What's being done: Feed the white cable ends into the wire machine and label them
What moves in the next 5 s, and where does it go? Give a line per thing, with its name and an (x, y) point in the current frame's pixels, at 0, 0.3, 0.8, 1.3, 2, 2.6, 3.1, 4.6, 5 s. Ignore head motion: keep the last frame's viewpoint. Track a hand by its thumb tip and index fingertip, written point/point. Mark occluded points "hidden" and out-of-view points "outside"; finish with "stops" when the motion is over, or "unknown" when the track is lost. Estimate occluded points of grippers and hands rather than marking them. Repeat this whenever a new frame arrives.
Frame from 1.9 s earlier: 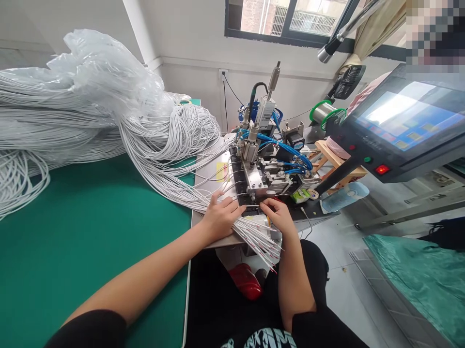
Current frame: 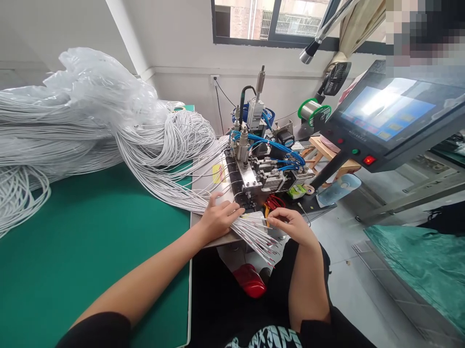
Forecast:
white cable: (254, 218) (253, 210) (252, 209) (249, 205) (247, 205) hidden hidden hidden hidden
white cable: hidden hidden hidden hidden hidden (258, 213) (256, 210) (247, 205) (244, 201)
right hand: (269, 219)/(269, 222) (267, 206)/(267, 211) (262, 200)/(263, 206) (257, 201)/(260, 208) (256, 202)/(260, 210) (274, 214)/(272, 216) (270, 201)/(271, 206) (260, 201)/(262, 209) (255, 217)/(255, 220)

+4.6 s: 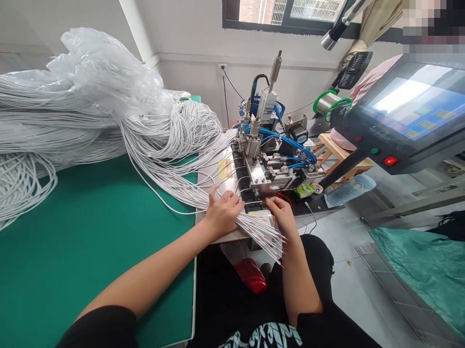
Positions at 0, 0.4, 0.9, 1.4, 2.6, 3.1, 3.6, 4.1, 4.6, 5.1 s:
white cable: hidden (253, 214) (255, 209) (258, 204) (256, 202) (254, 202) hidden hidden hidden hidden
white cable: hidden hidden hidden hidden hidden hidden (256, 212) (257, 204) (258, 208) (258, 203)
right hand: (267, 199)/(269, 207) (263, 216)/(262, 219) (264, 205)/(263, 210) (270, 202)/(270, 206) (264, 200)/(268, 206) (273, 201)/(272, 208) (266, 211)/(265, 216) (269, 202)/(269, 208) (266, 201)/(267, 208) (267, 199)/(267, 203)

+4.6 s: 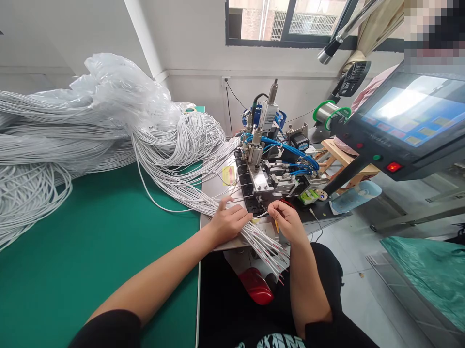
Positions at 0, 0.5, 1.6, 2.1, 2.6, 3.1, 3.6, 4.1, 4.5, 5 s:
white cable: hidden hidden hidden hidden (268, 219) (259, 213) (262, 210) (259, 210) (258, 210) hidden
right hand: (269, 208)/(270, 215) (270, 206)/(271, 210) (267, 207)/(269, 214) (283, 220)/(281, 228) (281, 220)/(279, 224) (272, 207)/(266, 210) (269, 210)/(268, 212) (268, 206)/(269, 213) (267, 207)/(269, 215) (286, 241)/(283, 242)

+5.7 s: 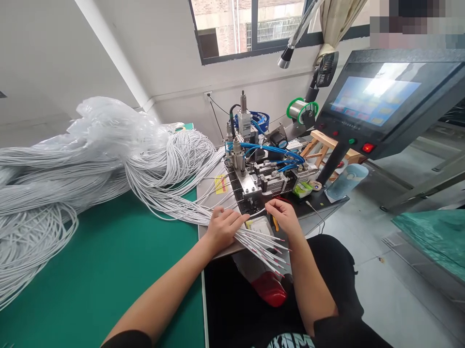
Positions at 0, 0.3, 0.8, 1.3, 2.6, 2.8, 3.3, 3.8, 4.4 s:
right hand: (265, 205)/(267, 212) (260, 206)/(263, 213) (260, 208)/(263, 213) (273, 213)/(272, 222) (266, 202)/(266, 208) (263, 205)/(264, 210) (260, 207)/(264, 213) (270, 216)/(273, 225) (274, 236)/(280, 242)

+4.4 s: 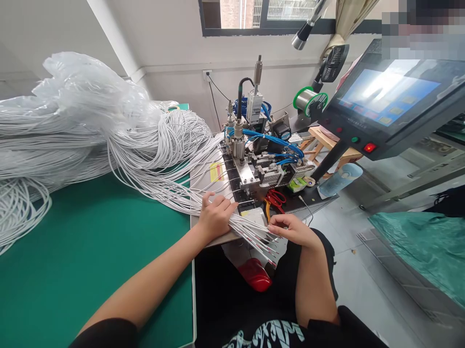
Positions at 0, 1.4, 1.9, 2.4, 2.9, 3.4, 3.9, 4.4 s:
white cable: (253, 224) (252, 208) (248, 201) (248, 201) (246, 202) hidden hidden hidden
white cable: hidden hidden hidden hidden hidden (255, 211) (251, 201) (250, 200)
right hand: (270, 228)/(273, 234) (261, 196)/(262, 203) (258, 198)/(259, 203) (256, 199)/(259, 204) (269, 217)/(271, 222) (269, 209)/(269, 211) (261, 192)/(261, 198) (258, 197)/(260, 203)

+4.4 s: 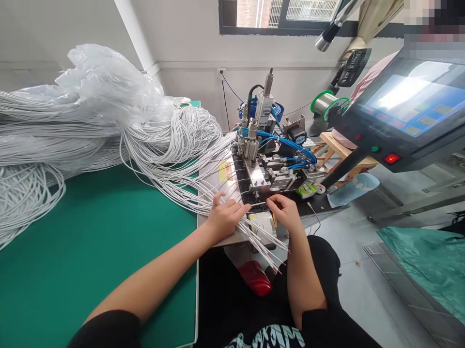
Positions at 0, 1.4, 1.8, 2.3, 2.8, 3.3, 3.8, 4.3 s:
bundle of white cables: (206, 205) (205, 203) (205, 204) (204, 197) (202, 194) (203, 196) stops
white cable: hidden hidden (253, 214) (254, 209) (257, 204) (257, 207) (257, 204) (257, 203)
right hand: (268, 201)/(269, 207) (273, 203)/(273, 211) (262, 213)/(260, 215) (260, 209)/(261, 214) (272, 204)/(273, 210) (268, 200)/(268, 206) stops

